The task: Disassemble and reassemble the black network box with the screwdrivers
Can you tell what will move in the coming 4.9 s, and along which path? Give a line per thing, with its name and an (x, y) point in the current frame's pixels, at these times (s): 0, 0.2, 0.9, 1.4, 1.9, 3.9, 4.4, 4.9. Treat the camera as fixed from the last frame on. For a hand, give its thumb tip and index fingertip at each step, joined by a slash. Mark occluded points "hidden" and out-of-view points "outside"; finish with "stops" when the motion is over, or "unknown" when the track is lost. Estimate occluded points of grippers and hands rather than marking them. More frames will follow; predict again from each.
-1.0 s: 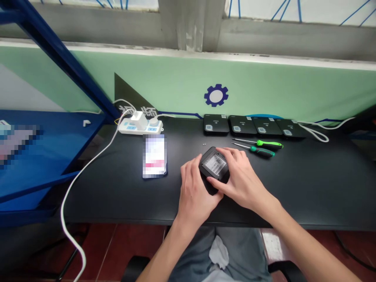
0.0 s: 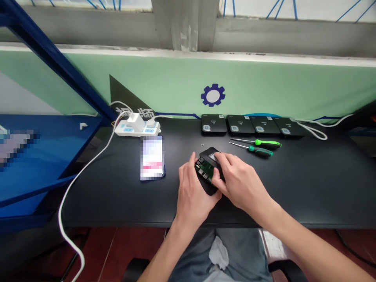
black box cover with metal plate: (213, 160) (212, 158) (262, 147) (270, 162) (274, 168) hidden (214, 178) (214, 177)
black box base with green circuit board: (210, 172) (210, 172) (214, 166) (214, 165) (218, 163) (217, 147) stops
left hand: (215, 180)/(196, 153) (214, 183)/(198, 154) (214, 184)/(198, 153) (210, 186)/(210, 173) (208, 193)/(215, 176) unknown
right hand: (216, 168)/(215, 163) (211, 166)/(218, 163) (264, 153)/(260, 159) (275, 158)/(274, 167) (280, 163)/(280, 171) (263, 167)/(258, 166) (258, 164)/(260, 168) (257, 167)/(261, 169)

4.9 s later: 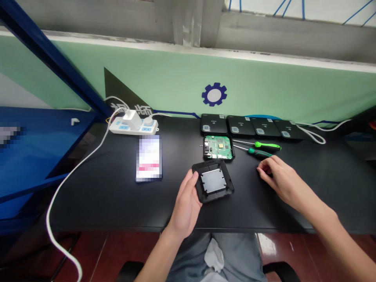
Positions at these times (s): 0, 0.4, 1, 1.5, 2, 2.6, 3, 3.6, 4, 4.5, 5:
tiny silver screw: (257, 168) (252, 155) (201, 136) (196, 138) (198, 136) (197, 141) (197, 144) (199, 143) stops
left hand: (196, 172)/(199, 165) (200, 173)/(200, 165) (205, 174)/(206, 165) (208, 175)/(209, 167) (209, 176)/(211, 167) (209, 175)/(211, 166) (207, 174)/(209, 165) (208, 175)/(211, 168) (209, 175)/(211, 167) (209, 175)/(211, 168) (205, 175)/(194, 162)
right hand: (257, 170)/(260, 172) (257, 160)/(254, 159) (202, 134)/(200, 137) (201, 137)/(199, 142) (205, 137)/(199, 139) (198, 139)/(200, 141) (198, 141)/(201, 146) (200, 140)/(201, 143) (198, 142)/(200, 145) (200, 142)/(200, 146) (207, 127)/(210, 135)

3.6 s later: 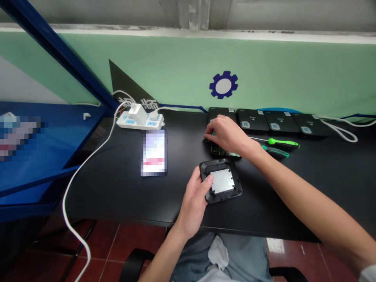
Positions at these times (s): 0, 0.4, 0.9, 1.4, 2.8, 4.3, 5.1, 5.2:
black box cover with metal plate: (221, 180) (221, 180) (221, 181) (218, 179) (230, 181) stops
lime green and black screwdriver: (274, 142) (274, 142) (274, 142) (274, 142) (323, 130) (251, 153) (262, 148) (262, 146)
left hand: (214, 173)/(217, 165) (215, 173)/(218, 165) (215, 173)/(218, 165) (210, 172)/(200, 159) (232, 198)/(216, 157) (228, 200)/(217, 163) (227, 197)/(220, 163) (226, 191)/(219, 162)
right hand: (207, 135)/(207, 139) (205, 137)/(206, 140) (207, 137)/(207, 141) (215, 121)/(218, 130) (317, 136)/(297, 133) (236, 156)/(243, 157) (260, 148)/(258, 144) (260, 146)/(264, 143)

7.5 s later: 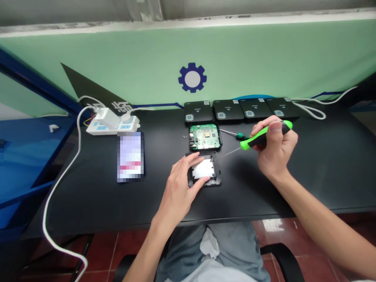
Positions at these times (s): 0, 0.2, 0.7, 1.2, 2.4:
right hand: (273, 120)/(252, 138) (272, 121)/(251, 137) (271, 123)/(252, 137) (261, 126)/(249, 140) unknown

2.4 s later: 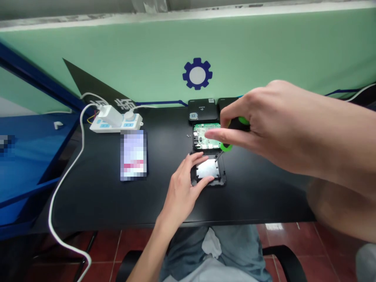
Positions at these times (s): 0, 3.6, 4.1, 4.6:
left hand: (211, 176)/(204, 156) (207, 171)/(207, 158) stops

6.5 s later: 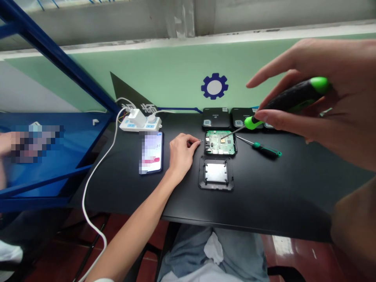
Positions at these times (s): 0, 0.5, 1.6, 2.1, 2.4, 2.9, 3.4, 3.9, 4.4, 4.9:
lime green and black screwdriver: hidden hidden (220, 152) (215, 152) (212, 152) (209, 155) (217, 152) (219, 154) (221, 154) (217, 157)
left hand: (198, 142)/(199, 144) (196, 136)/(195, 141) (211, 180)/(210, 164) (211, 180)/(208, 168) (211, 180)/(206, 171) (210, 178)/(208, 169) (212, 179)/(209, 168) (211, 180)/(210, 167) (210, 179)/(209, 167) (210, 180)/(207, 173)

